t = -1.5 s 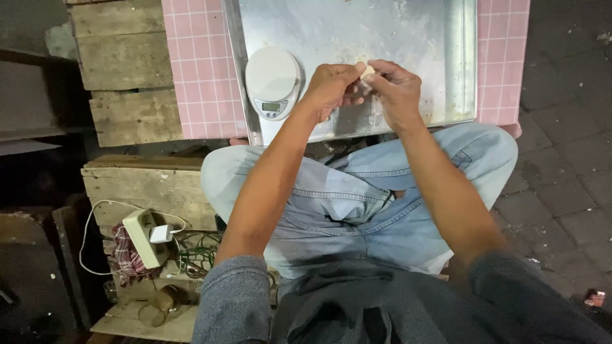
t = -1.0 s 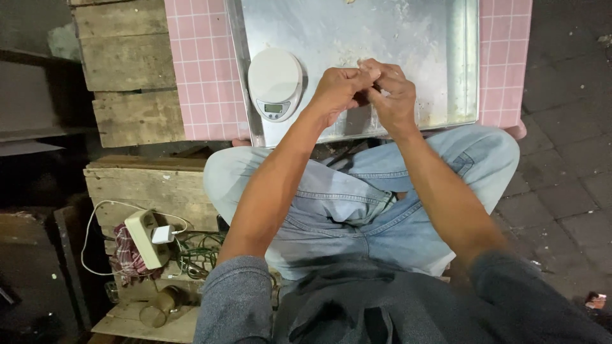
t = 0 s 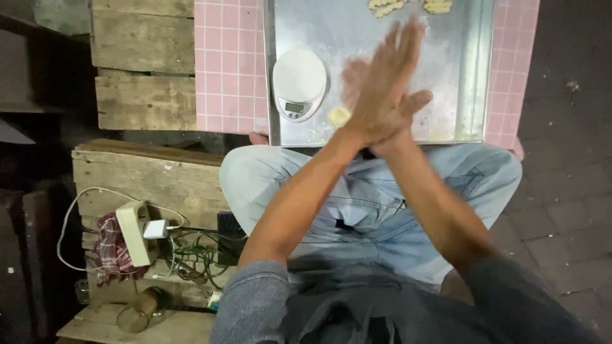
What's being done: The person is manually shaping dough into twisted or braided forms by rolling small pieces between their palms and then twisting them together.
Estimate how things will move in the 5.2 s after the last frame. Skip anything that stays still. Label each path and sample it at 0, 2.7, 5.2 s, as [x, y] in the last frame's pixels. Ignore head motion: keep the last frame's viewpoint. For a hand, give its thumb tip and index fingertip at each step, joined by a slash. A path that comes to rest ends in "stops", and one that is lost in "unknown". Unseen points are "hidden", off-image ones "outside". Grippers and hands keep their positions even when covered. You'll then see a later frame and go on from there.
left hand: [428, 90]/[417, 24] [374, 156]/[379, 149] [398, 145]/[398, 147]
right hand: [413, 83]/[404, 58] [355, 11]/outside [301, 18]/outside

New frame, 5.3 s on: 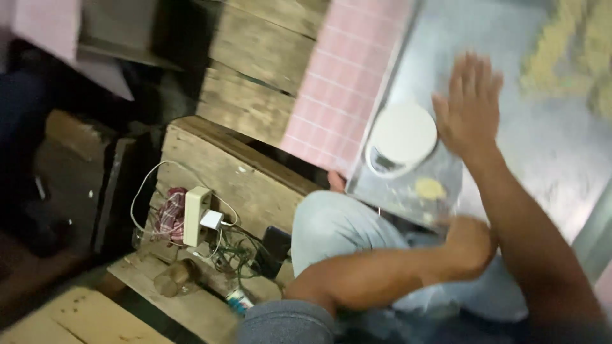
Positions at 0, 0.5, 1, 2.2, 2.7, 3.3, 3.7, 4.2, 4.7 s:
small dough piece (twist): hidden [464, 70] [455, 82] [517, 167] [527, 159] stops
left hand: [485, 243]/[482, 249] [457, 247]/[455, 241] [462, 240]/[465, 237] [517, 175]/[532, 167] [526, 168]/[529, 160] [524, 160]/[525, 148] [525, 160]/[513, 143] [521, 165]/[528, 154] [527, 163]/[521, 151]
right hand: [436, 95]/[459, 59] [427, 91]/[453, 54] [467, 69]/[477, 57] [537, 165]/[526, 158] [532, 165]/[536, 157] [519, 168]/[527, 162] [528, 167]/[533, 163] [533, 163]/[537, 160] [525, 166]/[528, 163]

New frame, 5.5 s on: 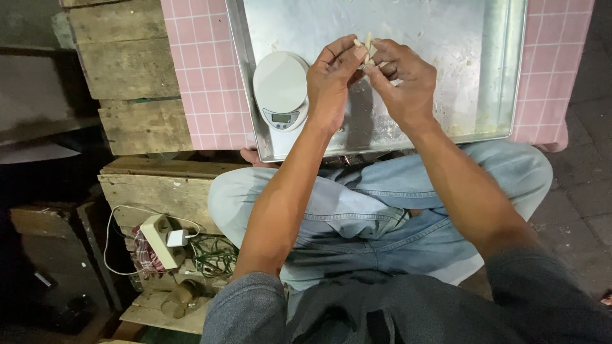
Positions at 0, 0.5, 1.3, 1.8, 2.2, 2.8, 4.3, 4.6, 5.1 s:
small dough piece (twist): [367, 52] [366, 55] [369, 55] [381, 49] [386, 51] [410, 46] hidden hidden hidden
large dough lump: [332, 123] [332, 123] [332, 123] [332, 123] [332, 123] hidden [319, 123] [285, 94] [289, 97]
left hand: [362, 52]/[355, 38] [361, 51]/[363, 42] [360, 48]/[361, 34] [365, 51]/[365, 40] [371, 56]/[370, 45] [367, 60]/[365, 59] [335, 78]/[333, 90] [332, 45]/[315, 29] [339, 48]/[324, 32]
right hand: [368, 67]/[375, 43] [366, 68]/[369, 50] [375, 62]/[376, 44] [387, 52]/[387, 42] [391, 53]/[391, 44] [401, 50]/[401, 43] [398, 102]/[403, 86] [370, 67]/[364, 49] [384, 53]/[385, 52]

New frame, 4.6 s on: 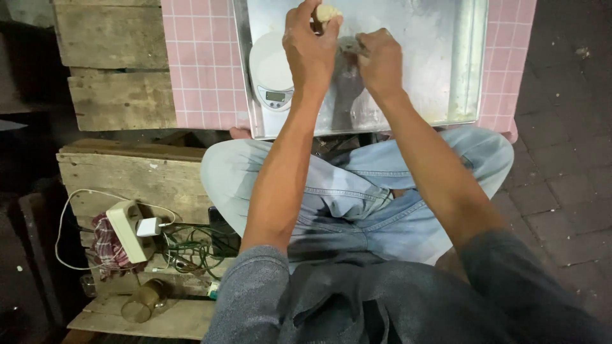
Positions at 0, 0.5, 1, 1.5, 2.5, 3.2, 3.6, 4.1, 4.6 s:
large dough lump: [326, 13] [335, 14] [345, 25] [347, 18] [344, 23] [366, 47] [373, 58] [373, 49] hidden
left hand: [336, 18]/[321, 0] [343, 19]/[330, 3] [347, 21]/[344, 17] [354, 24]/[344, 11] [350, 29]/[335, 9] [375, 49]/[363, 43] [378, 25]/[358, 61] [378, 10]/[359, 46] [383, 47]/[363, 59]
right hand: [362, 52]/[357, 34] [377, 36]/[377, 37] [398, 92]/[396, 90] [383, 79]/[384, 93] [384, 35]/[399, 44] [367, 57]/[368, 47] [365, 63]/[366, 62] [368, 43]/[368, 42] [374, 48]/[362, 65]

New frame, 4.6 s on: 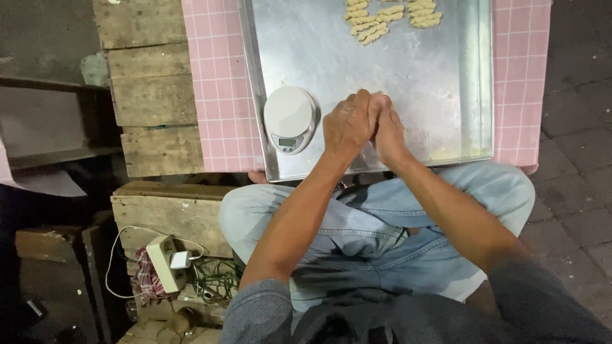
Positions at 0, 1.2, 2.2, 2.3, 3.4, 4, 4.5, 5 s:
large dough lump: hidden [379, 95] [379, 88] [381, 88] [381, 96] [338, 92] [383, 103] hidden
left hand: [379, 100]/[364, 110] [371, 95]/[369, 85] [373, 93]/[373, 92] [375, 94]/[375, 87] [372, 92]/[375, 87] [345, 82]/[348, 71] [393, 104]/[370, 77] [364, 83]/[370, 86]
right hand: [375, 98]/[366, 112] [377, 98]/[376, 96] [387, 87]/[376, 87] [389, 84]/[379, 84] [383, 107]/[392, 67] [381, 98]/[388, 72] [391, 81]/[374, 92] [355, 131]/[369, 77]

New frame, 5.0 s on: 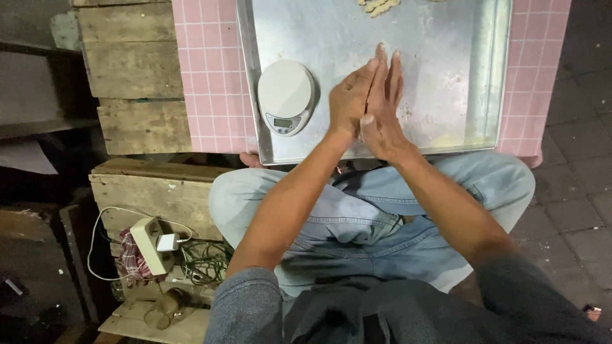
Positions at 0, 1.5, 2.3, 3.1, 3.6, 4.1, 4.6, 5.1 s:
large dough lump: hidden [385, 191] [373, 129] [384, 106] [354, 115] [324, 123] stops
small dough ball: hidden hidden hidden hidden [386, 128] [370, 140] [354, 152] [374, 121]
metal baking tray: [373, 57] [373, 57] [373, 57] [373, 57] [373, 57] [371, 52] [361, 58] [360, 76]
left hand: [376, 62]/[379, 65] [389, 132]/[380, 107] [378, 111]/[375, 98] [385, 112]/[383, 103] [372, 122]/[366, 99] [304, 86]/[312, 87] [282, 94]/[280, 95] [369, 119]/[369, 115]
right hand: [364, 116]/[381, 55] [459, 159]/[435, 146] [386, 150]/[403, 121] [389, 124]/[394, 120] [383, 126]/[389, 117] [356, 173]/[356, 157] [336, 156]/[343, 142] [376, 127]/[386, 109]

